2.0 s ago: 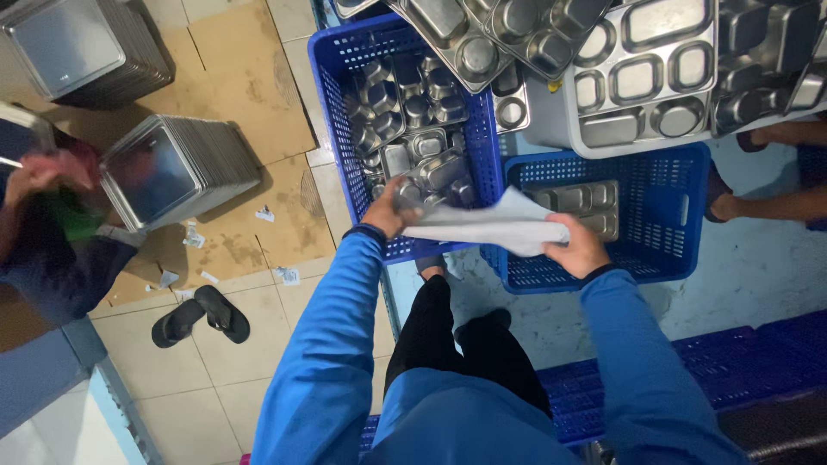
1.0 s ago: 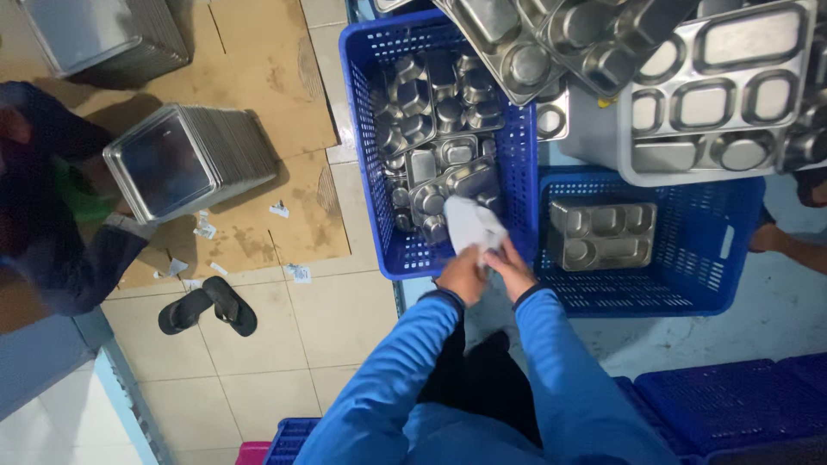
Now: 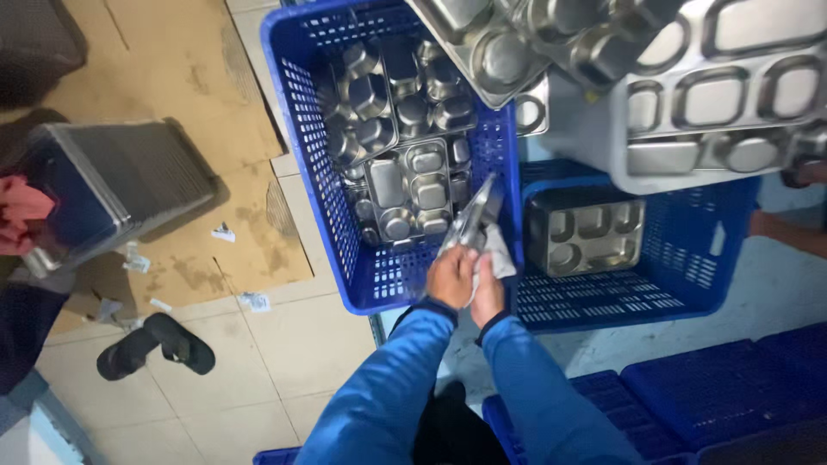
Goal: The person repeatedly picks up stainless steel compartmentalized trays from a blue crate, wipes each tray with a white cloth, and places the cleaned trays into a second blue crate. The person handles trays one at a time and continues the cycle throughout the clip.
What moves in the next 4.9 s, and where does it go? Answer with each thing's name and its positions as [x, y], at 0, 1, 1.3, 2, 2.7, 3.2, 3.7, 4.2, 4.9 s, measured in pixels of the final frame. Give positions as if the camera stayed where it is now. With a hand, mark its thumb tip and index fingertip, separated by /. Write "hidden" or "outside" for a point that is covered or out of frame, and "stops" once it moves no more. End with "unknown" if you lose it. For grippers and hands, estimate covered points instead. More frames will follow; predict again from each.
white cloth: [495, 254] outside outside outside outside outside outside outside outside
steel compartment tray: [470, 222] [678, 298] [713, 358] outside [673, 393] [709, 287] [662, 243] [697, 312] [625, 316]
left hand: [474, 251]/[468, 255] outside outside outside unknown
right hand: [492, 245]/[475, 242] outside outside outside outside outside outside outside outside

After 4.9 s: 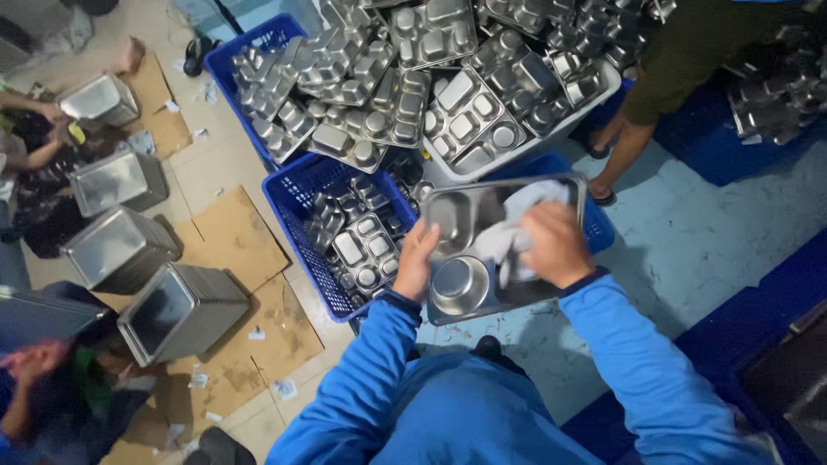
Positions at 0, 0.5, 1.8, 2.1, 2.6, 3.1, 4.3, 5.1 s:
white cloth: [519, 226] [528, 236] [588, 244] [527, 243] [423, 256] [415, 272] [439, 224] [512, 218]
steel compartment tray: [498, 248] [498, 242] [510, 220] [510, 220] [510, 220] [510, 220] [510, 220] hidden
steel compartment tray: [367, 253] [367, 253] [367, 253] [367, 253] [367, 253] [381, 257] [424, 193] [454, 190]
left hand: [434, 221]/[443, 206] [463, 201]/[461, 191] [485, 245]/[453, 246] [482, 237]/[472, 229] [397, 274]/[385, 279] [384, 298]/[375, 297] [404, 219]/[421, 189] [383, 226]/[421, 181]
right hand: [527, 238]/[529, 211] [552, 240]/[568, 219] [614, 231]/[600, 227] [573, 214]/[533, 217] [433, 251]/[428, 253] [426, 266]/[420, 269] [444, 257]/[442, 216] [492, 271]/[477, 258]

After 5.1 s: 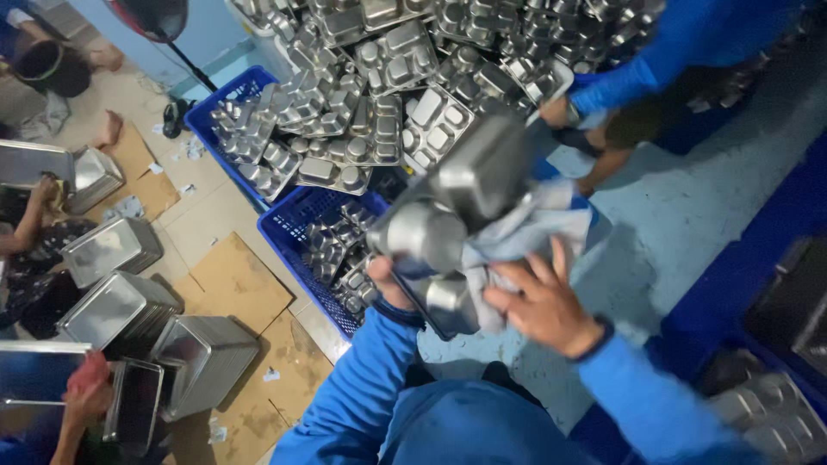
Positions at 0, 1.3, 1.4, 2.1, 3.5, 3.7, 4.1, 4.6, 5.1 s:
white cloth: [523, 243] [576, 286] [617, 257] [546, 223] [515, 305] [522, 284] [540, 269] [491, 272] [506, 231]
steel compartment tray: [459, 220] [484, 268] [486, 262] [500, 298] [477, 249] [472, 253] [474, 235] [492, 209] [501, 248]
left hand: [388, 265]/[424, 214] [399, 275]/[431, 241] [401, 282]/[434, 242] [485, 330]/[512, 252] [474, 331]/[512, 271] [469, 335]/[499, 271] [411, 264]/[414, 241] [424, 247]/[432, 210] [427, 271]/[444, 222]
right hand: [509, 301]/[492, 289] [596, 245]/[593, 230] [673, 233]/[643, 207] [543, 229]/[553, 202] [509, 264]/[496, 259] [504, 275]/[503, 265] [516, 266]/[529, 254] [468, 320]/[465, 296] [500, 287]/[490, 240]

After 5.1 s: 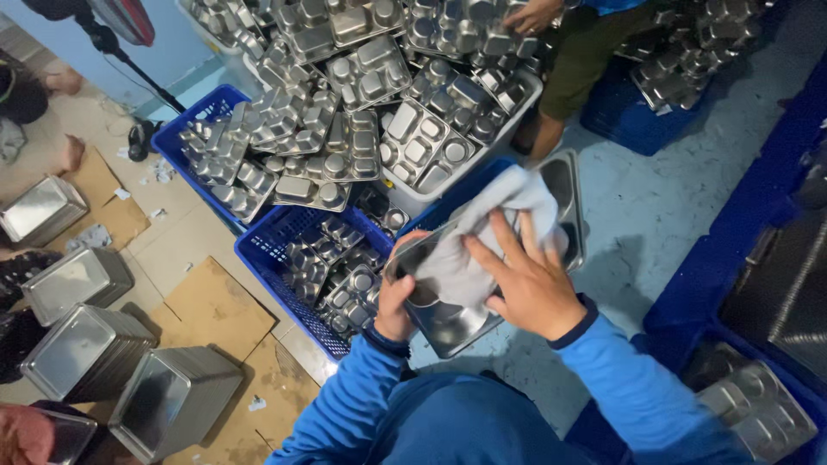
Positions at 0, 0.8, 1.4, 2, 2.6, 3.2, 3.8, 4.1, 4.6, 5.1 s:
white cloth: [488, 239] [455, 328] [548, 269] [472, 286] [494, 317] [553, 285] [508, 241] [483, 239] [427, 284] [432, 331]
steel compartment tray: [485, 256] [513, 259] [502, 271] [458, 261] [476, 285] [506, 272] [502, 256] stops
steel compartment tray: [354, 300] [354, 300] [354, 300] [354, 300] [354, 300] [354, 300] [354, 300] [354, 300] [354, 300] [380, 305]
left hand: [412, 283]/[427, 233] [445, 275]/[459, 241] [436, 300]/[449, 248] [378, 280]/[394, 239] [429, 265]/[432, 260] [465, 246]/[439, 257] [498, 240]/[499, 233] [485, 255]/[480, 231] [405, 315]/[391, 315] [396, 298]/[380, 291]
right hand: [485, 294]/[473, 249] [444, 318]/[447, 304] [540, 255]/[551, 243] [489, 263]/[491, 249] [497, 303]/[498, 297] [537, 268]/[541, 266] [508, 265]/[509, 235] [500, 237]/[486, 232] [440, 279]/[432, 282] [443, 330]/[441, 329]

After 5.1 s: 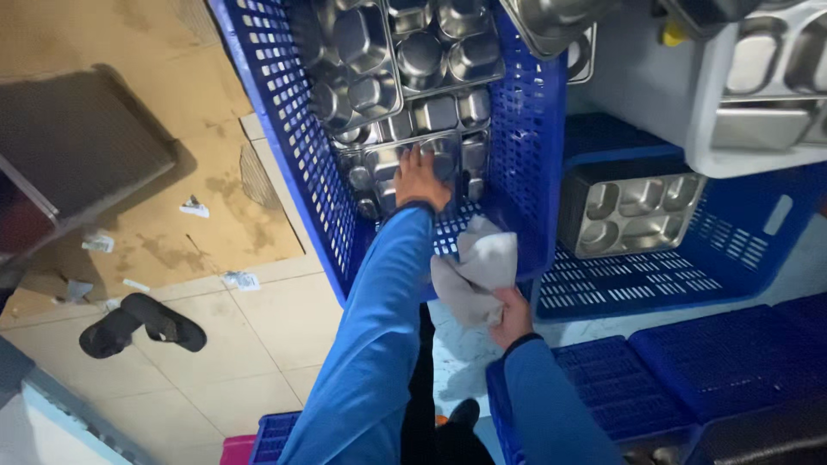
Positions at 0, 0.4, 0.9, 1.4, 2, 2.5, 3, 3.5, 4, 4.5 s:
white cloth: [476, 271] [469, 276] [538, 302] outside hidden outside outside hidden outside outside
steel compartment tray: [413, 174] [405, 191] [447, 313] outside hidden hidden hidden hidden hidden hidden
left hand: [451, 182]/[427, 142] [455, 199]/[442, 182] [535, 389]/[520, 301] outside unknown
right hand: [495, 291]/[490, 275] [493, 281]/[479, 269] [562, 292]/[520, 275] outside unknown

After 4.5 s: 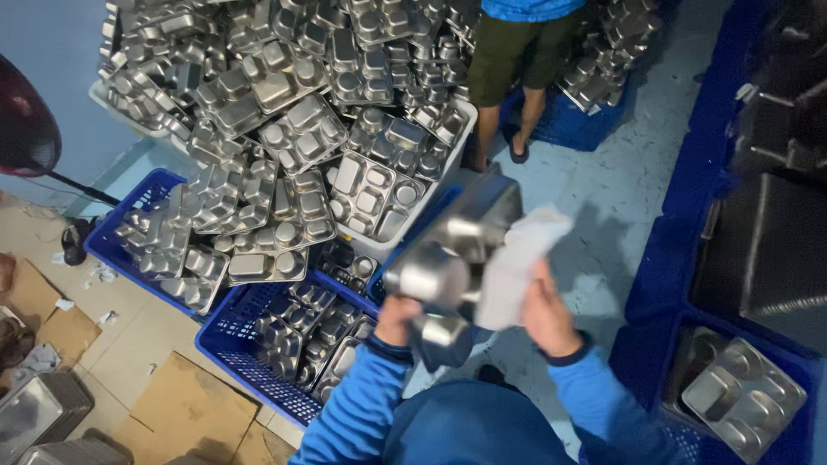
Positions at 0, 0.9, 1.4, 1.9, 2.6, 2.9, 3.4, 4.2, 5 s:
white cloth: [519, 265] [561, 231] [517, 318] [531, 288] [472, 247] [476, 243] [457, 318] [504, 272] [442, 323]
steel compartment tray: [452, 269] [512, 276] [457, 258] [469, 246] [466, 267] [484, 279] [492, 265] [468, 261] [448, 234]
left hand: [420, 309]/[436, 251] [482, 393]/[514, 300] [477, 355]/[496, 274] [417, 273]/[395, 251] [425, 291]/[422, 244] [430, 267]/[434, 232] [452, 287]/[454, 239] [405, 306]/[403, 242] [402, 265]/[389, 234]
right hand: [527, 279]/[525, 244] [571, 220]/[528, 206] [508, 276]/[491, 269] [512, 273]/[514, 259] [451, 290]/[459, 236] [461, 293]/[467, 253] [466, 319]/[449, 284] [510, 304]/[500, 279] [466, 313]/[452, 297]

